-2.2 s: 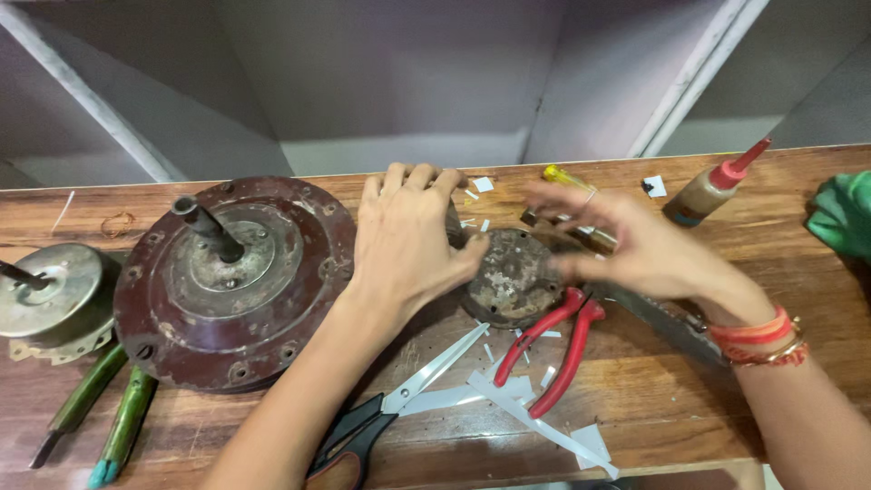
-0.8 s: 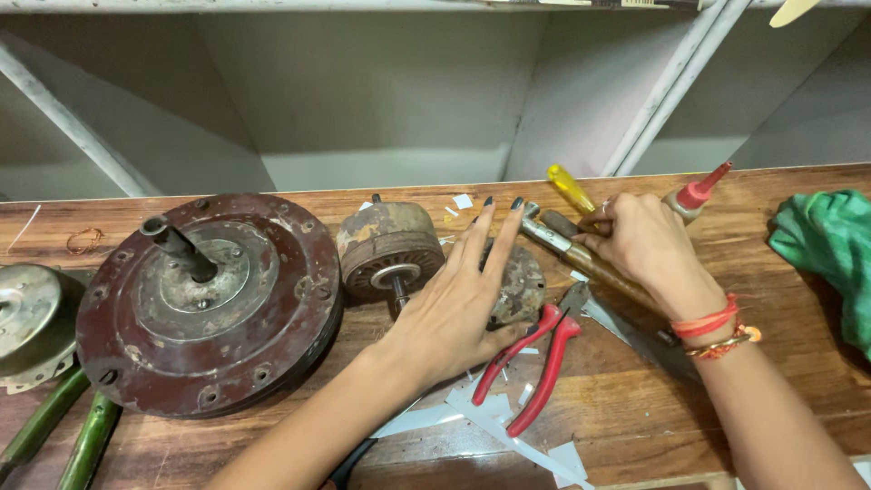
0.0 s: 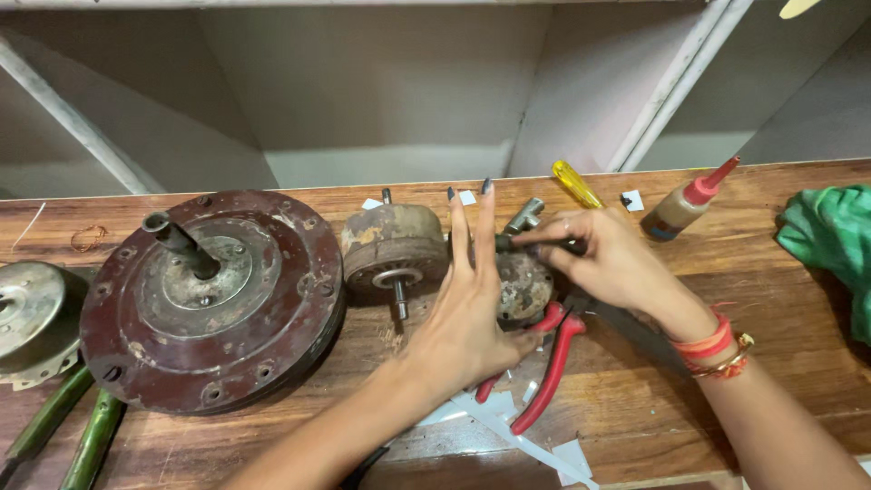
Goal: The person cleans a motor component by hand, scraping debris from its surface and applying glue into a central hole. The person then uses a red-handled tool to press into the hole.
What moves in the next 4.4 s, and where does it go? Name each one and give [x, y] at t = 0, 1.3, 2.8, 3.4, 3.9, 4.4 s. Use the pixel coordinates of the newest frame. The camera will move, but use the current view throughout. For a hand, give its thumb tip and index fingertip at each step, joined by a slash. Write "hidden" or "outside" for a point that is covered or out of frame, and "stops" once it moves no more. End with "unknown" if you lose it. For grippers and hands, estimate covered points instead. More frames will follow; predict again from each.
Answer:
red and black scissors: [367, 460] [536, 365] [763, 285] stops
small dark sandpaper piece: [505, 244] hidden [510, 251] [522, 254] [523, 282] [510, 316]
left hand: [543, 344]/[483, 185] [513, 245]/[484, 191] [528, 334]/[461, 207] [524, 334]/[482, 228] stops
right hand: [548, 256]/[518, 236] [677, 376]/[616, 311] [536, 271]/[517, 252] [531, 276]/[525, 256] [541, 294]/[526, 279] [550, 317]/[524, 309]

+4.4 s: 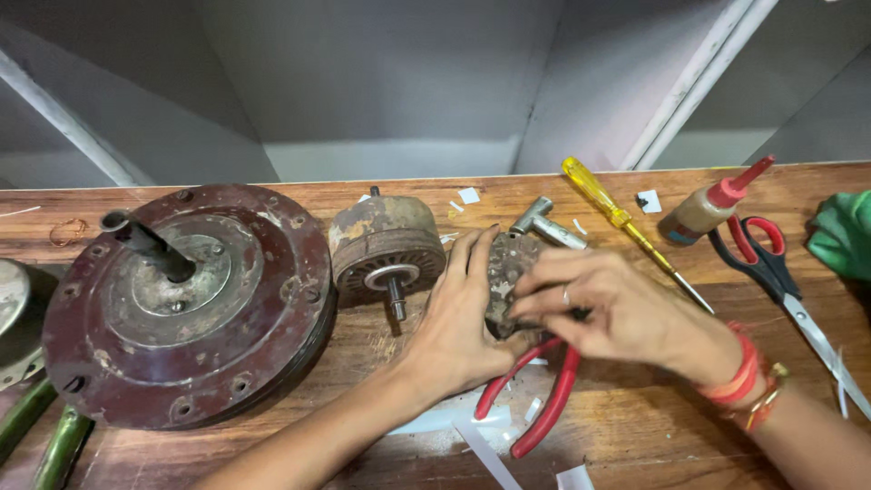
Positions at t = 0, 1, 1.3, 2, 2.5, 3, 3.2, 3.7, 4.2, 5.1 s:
small dark sandpaper piece: [509, 321] [539, 268] [535, 272] [526, 299] [539, 282] [543, 267] [531, 296] [529, 294] [543, 270] [525, 296]
right hand: [551, 323]/[524, 314] [567, 271]/[546, 257] [567, 275]/[540, 259] [569, 299]/[536, 290] [576, 281]/[546, 275] [569, 271]/[551, 256] [573, 301]/[539, 291] [564, 297]/[538, 288] [579, 273]/[552, 258] [569, 302]/[538, 291]

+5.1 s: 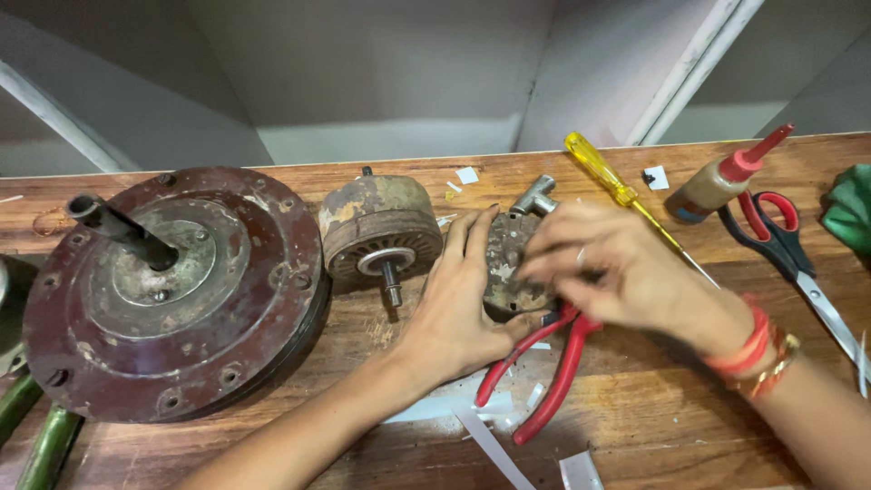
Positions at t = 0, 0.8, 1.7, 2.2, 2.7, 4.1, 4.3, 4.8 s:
small round rusty motor cover: [516, 265] [519, 265] [518, 268] [515, 266] [522, 264] [527, 281] [528, 278] [527, 271]
red-handled pliers: [553, 350] [553, 350] [553, 350] [553, 350] [553, 350] [553, 350] [554, 382] [567, 382]
small dark sandpaper piece: [521, 282] [534, 279] [529, 291] [526, 293] [542, 268] [555, 240] hidden hidden
left hand: [530, 323]/[485, 204] [533, 327]/[485, 206] [533, 324]/[486, 206] [535, 324]/[483, 205] [534, 325]/[485, 205] [539, 345]/[526, 220] [541, 343]/[518, 214] [541, 331]/[511, 208]
right hand: [567, 287]/[534, 276] [580, 276]/[543, 269] [562, 293]/[537, 282] [557, 298]/[538, 285] [568, 268]/[546, 260] [580, 244]/[567, 232] [638, 406]/[567, 354] [613, 407]/[562, 353]

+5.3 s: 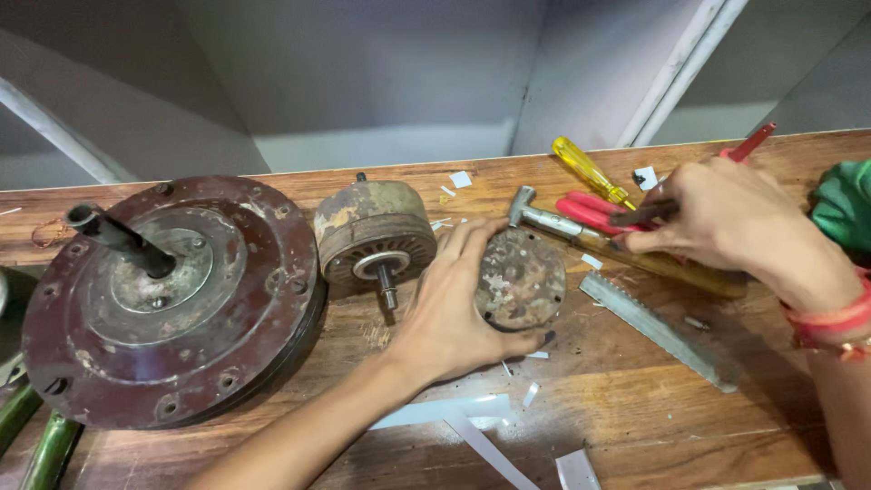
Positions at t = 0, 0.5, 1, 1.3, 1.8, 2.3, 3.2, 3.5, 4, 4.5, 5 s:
red-handled pliers: [626, 220] [656, 230] stops
small dark sandpaper piece: hidden [534, 274] [513, 263] [513, 267] [519, 274] [532, 276] [543, 280] [539, 292] [534, 289] [536, 284] [533, 292]
right hand: [620, 250]/[664, 215] [541, 263]/[534, 251] [544, 290]/[525, 266] [540, 288]/[531, 273] [556, 277]/[529, 263] [563, 276]/[531, 266] [573, 281]/[544, 269] [566, 290]/[538, 276] [552, 289]/[532, 277] stops

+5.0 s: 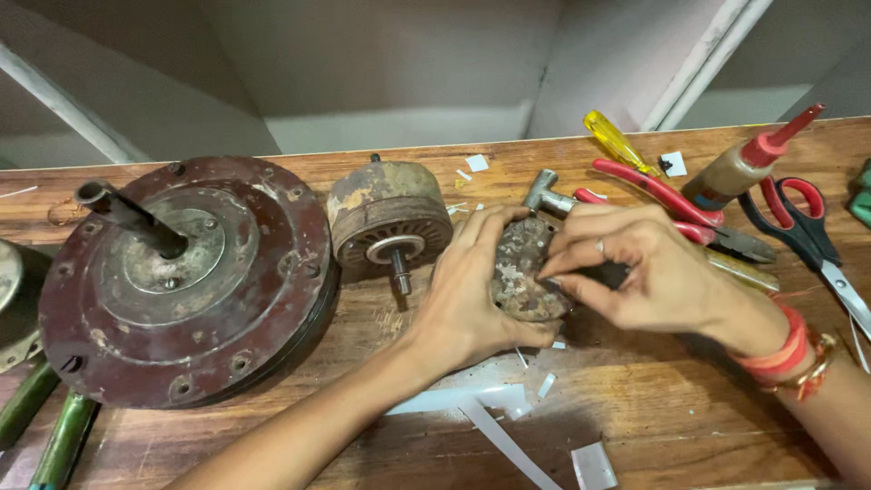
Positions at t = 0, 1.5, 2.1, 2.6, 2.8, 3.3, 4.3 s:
small dark sandpaper piece: [547, 282] [543, 314] [536, 304] [540, 314] [543, 320] [535, 307] [561, 271]
right hand: [570, 273]/[548, 267] [566, 306]/[548, 300] [559, 314]/[540, 302] [559, 328]/[539, 315] [558, 327]/[536, 311] [559, 314]/[534, 298] [578, 274]/[559, 258]

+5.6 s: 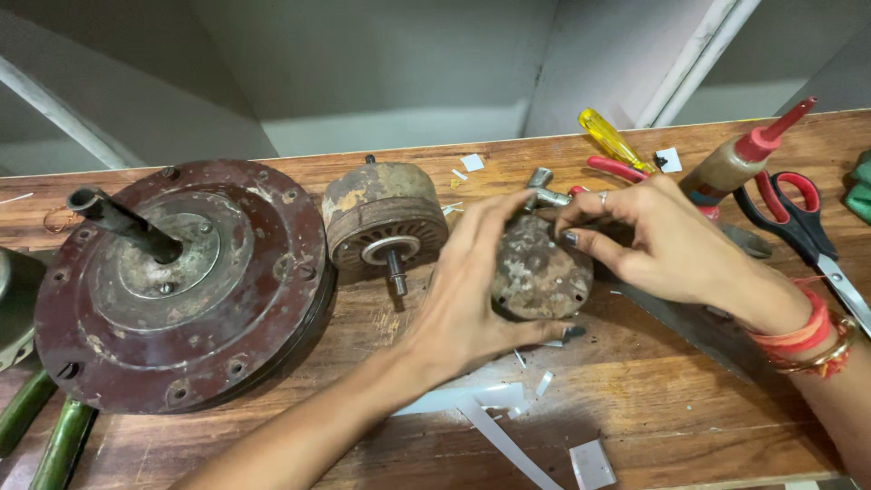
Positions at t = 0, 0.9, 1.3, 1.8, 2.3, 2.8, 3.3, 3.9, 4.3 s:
small dark sandpaper piece: [559, 238] [550, 268] [550, 285] [555, 276] [554, 277] [552, 281] [551, 290] [554, 278] [549, 289]
left hand: [561, 331]/[524, 189] [554, 337]/[499, 183] [548, 339]/[509, 189] [546, 344]/[513, 197] [543, 343]/[514, 201] [547, 341]/[517, 199] stops
right hand: [581, 236]/[561, 224] [571, 283]/[545, 267] [572, 282]/[549, 269] [575, 274]/[553, 262] [573, 273]/[552, 259] [574, 277]/[553, 268] [574, 287]/[554, 276] stops

